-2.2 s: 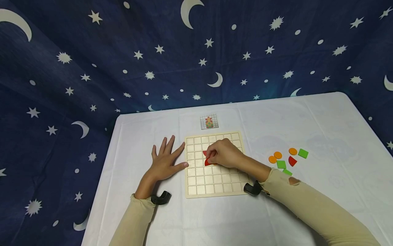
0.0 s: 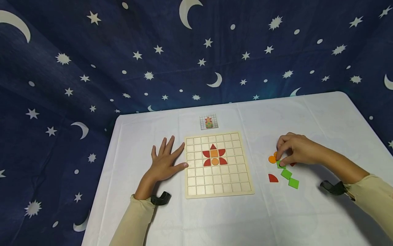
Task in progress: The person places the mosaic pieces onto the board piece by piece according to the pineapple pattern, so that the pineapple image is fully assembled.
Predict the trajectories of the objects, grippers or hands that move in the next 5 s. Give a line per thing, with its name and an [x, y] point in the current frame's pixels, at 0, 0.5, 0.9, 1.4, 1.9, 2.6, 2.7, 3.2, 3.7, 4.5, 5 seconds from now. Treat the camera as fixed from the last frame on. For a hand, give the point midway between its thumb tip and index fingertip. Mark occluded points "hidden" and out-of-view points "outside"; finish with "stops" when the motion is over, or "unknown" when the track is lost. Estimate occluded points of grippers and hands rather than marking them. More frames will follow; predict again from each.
green square piece: [281, 164] [279, 158] [279, 158] [277, 154] [275, 154] [237, 157] [232, 159] [218, 167] [216, 170] stops
right hand: [280, 165] [282, 161] [283, 161] [280, 156] [274, 156] [238, 157] [233, 159] [220, 167] [217, 171] [218, 173] [223, 168]

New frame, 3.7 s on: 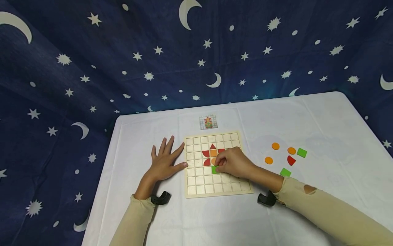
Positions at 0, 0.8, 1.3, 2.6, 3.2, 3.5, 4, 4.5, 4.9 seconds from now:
orange round piece: [276, 146] [276, 146] [276, 146] [275, 145] [263, 147] [249, 153] [229, 163] [224, 169] [224, 170]
right hand: [217, 171] [218, 172] [222, 167] [276, 148] [263, 149] [247, 155] [228, 164] [225, 170] [225, 170]

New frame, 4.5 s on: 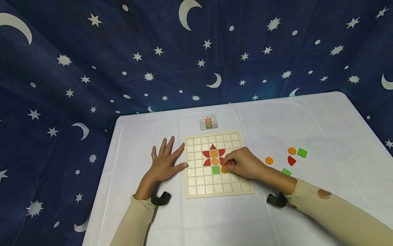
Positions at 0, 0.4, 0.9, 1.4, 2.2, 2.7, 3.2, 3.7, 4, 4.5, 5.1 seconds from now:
orange round piece: [269, 161] [269, 161] [269, 161] [269, 160] [269, 160] [269, 160] [267, 157] [251, 155] [234, 160] [214, 169] [208, 171]
right hand: [225, 170] [225, 170] [229, 170] [234, 168] [271, 163] [271, 163] [268, 159] [250, 155] [235, 161] [217, 169] [210, 171]

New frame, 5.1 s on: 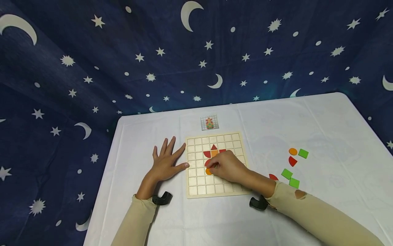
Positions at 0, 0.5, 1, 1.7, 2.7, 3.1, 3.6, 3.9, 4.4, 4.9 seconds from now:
orange round piece: [293, 152] [293, 152] [293, 152] [293, 152] [291, 149] [269, 150] [240, 163] [229, 167] [219, 177] [218, 179]
right hand: [211, 171] [210, 172] [221, 167] [283, 149] [291, 152] [267, 152] [239, 166] [229, 169] [220, 179] [218, 181]

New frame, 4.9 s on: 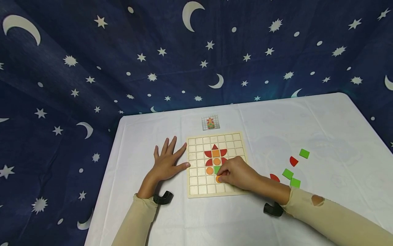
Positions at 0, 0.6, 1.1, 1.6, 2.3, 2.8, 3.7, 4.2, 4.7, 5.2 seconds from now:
green square piece: [304, 154] [304, 154] [304, 154] [304, 154] [304, 153] [304, 152] [267, 156] [235, 173] [228, 178] [228, 178]
right hand: [219, 181] [221, 181] [225, 178] [260, 157] [301, 155] [303, 155] [266, 161] [235, 175] [230, 180] [229, 180]

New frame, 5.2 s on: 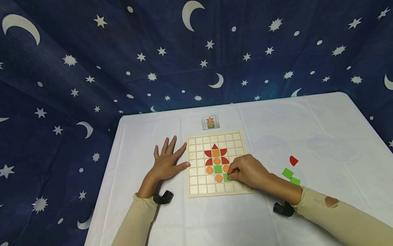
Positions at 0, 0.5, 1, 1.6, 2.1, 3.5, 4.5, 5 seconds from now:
green square piece: [287, 174] [287, 174] [287, 174] [287, 174] [288, 173] [232, 170] [211, 180] [211, 179]
right hand: [229, 180] [232, 180] [232, 180] [263, 167] [287, 175] [232, 171] [212, 181] [214, 182]

